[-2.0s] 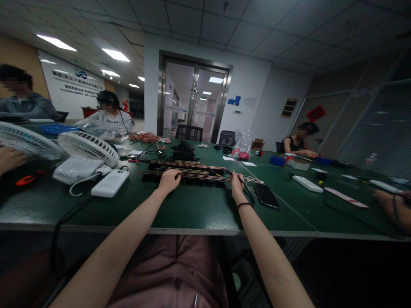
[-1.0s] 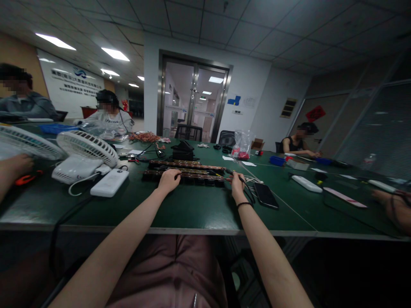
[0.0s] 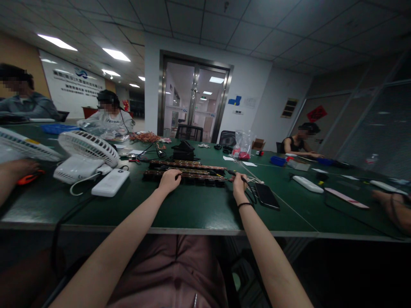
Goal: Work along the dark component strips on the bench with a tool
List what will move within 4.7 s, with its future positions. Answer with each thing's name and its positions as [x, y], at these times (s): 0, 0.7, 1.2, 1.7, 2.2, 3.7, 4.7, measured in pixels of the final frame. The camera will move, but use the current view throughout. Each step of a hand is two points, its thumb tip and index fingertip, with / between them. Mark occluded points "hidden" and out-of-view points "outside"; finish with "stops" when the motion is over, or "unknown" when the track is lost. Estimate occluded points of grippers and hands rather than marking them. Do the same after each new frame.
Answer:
left hand: [179, 176]/[183, 174] [179, 176]/[183, 174] [188, 182]/[192, 178] stops

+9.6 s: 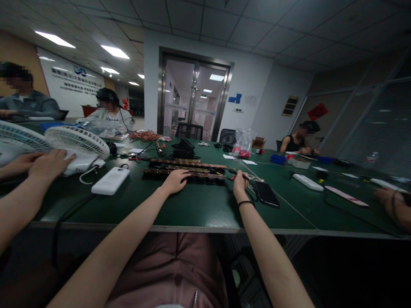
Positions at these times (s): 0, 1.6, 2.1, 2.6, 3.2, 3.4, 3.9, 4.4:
right hand: [239, 171]/[238, 174] [233, 168]/[226, 170] [233, 169]/[226, 170] unknown

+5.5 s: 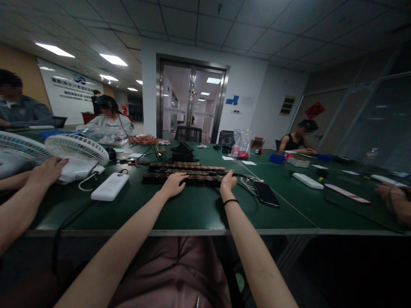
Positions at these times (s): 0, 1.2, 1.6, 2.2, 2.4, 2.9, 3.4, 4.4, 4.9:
left hand: [184, 183]/[189, 177] [184, 183]/[189, 177] [184, 182]/[188, 177] [182, 181]/[186, 175] [182, 181]/[185, 174] stops

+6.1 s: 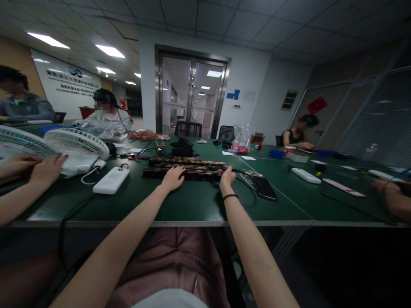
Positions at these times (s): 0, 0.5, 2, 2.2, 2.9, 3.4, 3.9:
left hand: [183, 176]/[186, 169] [183, 176]/[186, 169] [188, 176]/[179, 163] [188, 176]/[179, 163] [188, 174]/[179, 161] [179, 169]/[172, 159] [180, 169]/[171, 158]

